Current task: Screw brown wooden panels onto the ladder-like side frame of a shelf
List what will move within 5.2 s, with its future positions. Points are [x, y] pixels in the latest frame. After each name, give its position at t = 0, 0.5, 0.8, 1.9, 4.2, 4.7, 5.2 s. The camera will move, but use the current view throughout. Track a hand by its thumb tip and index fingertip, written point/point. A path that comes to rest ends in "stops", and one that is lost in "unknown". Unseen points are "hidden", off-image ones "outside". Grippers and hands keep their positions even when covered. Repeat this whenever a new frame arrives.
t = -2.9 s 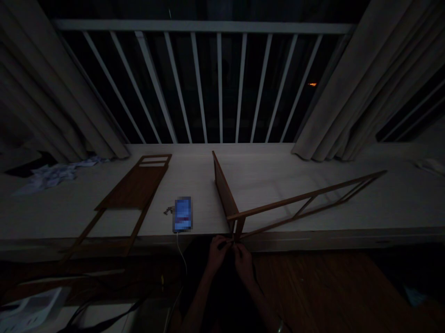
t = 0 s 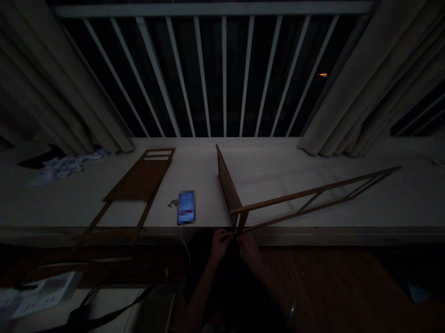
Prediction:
right hand: [242, 241]/[236, 239] [242, 241]/[237, 239] [243, 241]/[237, 239] [250, 266]/[246, 264] unknown

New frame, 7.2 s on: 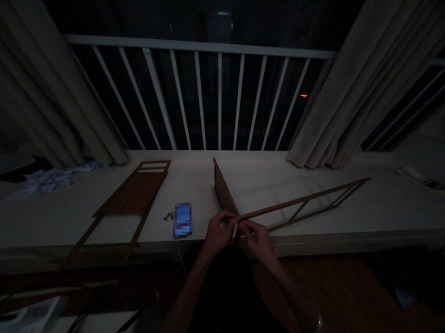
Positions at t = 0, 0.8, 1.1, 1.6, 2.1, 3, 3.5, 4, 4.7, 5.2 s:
ladder-like wooden side frame with attached panel: [286, 211] [287, 209] [287, 208] [287, 207] [280, 202] [261, 203] stops
left hand: [236, 221]/[237, 219] [238, 220]/[238, 218] [236, 216]/[236, 215] [234, 214]/[235, 212] [221, 196]/[223, 195] [191, 189]/[192, 188] [188, 194]/[190, 191] [158, 197]/[159, 193] [165, 217]/[166, 215] [164, 217]/[164, 214]
right hand: [242, 225]/[237, 228] [243, 223]/[240, 229] [243, 234]/[240, 241] [240, 230]/[243, 223] [229, 212]/[228, 209] [202, 205]/[201, 203] [201, 208]/[200, 204] [226, 237]/[228, 231] [244, 263]/[242, 264] [247, 264]/[245, 267]

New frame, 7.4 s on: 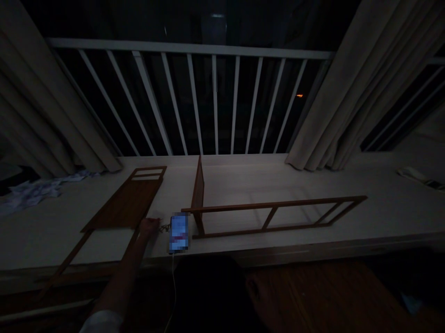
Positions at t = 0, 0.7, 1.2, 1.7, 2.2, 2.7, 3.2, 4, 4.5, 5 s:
ladder-like wooden side frame with attached panel: [259, 217] [259, 217] [259, 217] [260, 216] [254, 207] [249, 203] stops
right hand: [248, 281]/[246, 283] [250, 283]/[248, 284] [276, 230]/[281, 221] [272, 217]/[271, 218] [264, 207]/[263, 207] [257, 203]/[257, 203] [257, 205]/[257, 206] [247, 239]/[248, 236] [224, 239]/[220, 240] [219, 233]/[217, 232]

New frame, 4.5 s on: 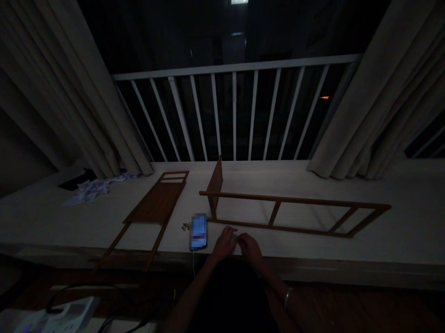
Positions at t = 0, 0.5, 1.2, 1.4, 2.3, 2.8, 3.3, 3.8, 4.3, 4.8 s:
ladder-like wooden side frame with attached panel: [266, 210] [266, 210] [266, 210] [266, 210] [266, 210] [277, 214] [290, 217] [289, 218] [294, 225] [297, 228]
small metal hex key: hidden hidden hidden hidden hidden hidden [242, 245] [242, 251] [239, 256] [237, 262]
left hand: [235, 240]/[239, 233] [233, 235]/[236, 233] [233, 232]/[235, 230] [232, 232]/[234, 229] [217, 213]/[215, 211] [226, 220]/[223, 221] [231, 234]/[229, 228] [227, 240]/[229, 233] [230, 250]/[231, 248] [231, 255]/[231, 253]
right hand: [241, 241]/[238, 242] [237, 235]/[235, 234] [236, 233]/[235, 233] [236, 234]/[235, 233] [236, 235]/[235, 235] [242, 241]/[238, 240] [244, 246]/[244, 242] [242, 252]/[241, 251] [246, 261]/[243, 263] [236, 267]/[236, 269]

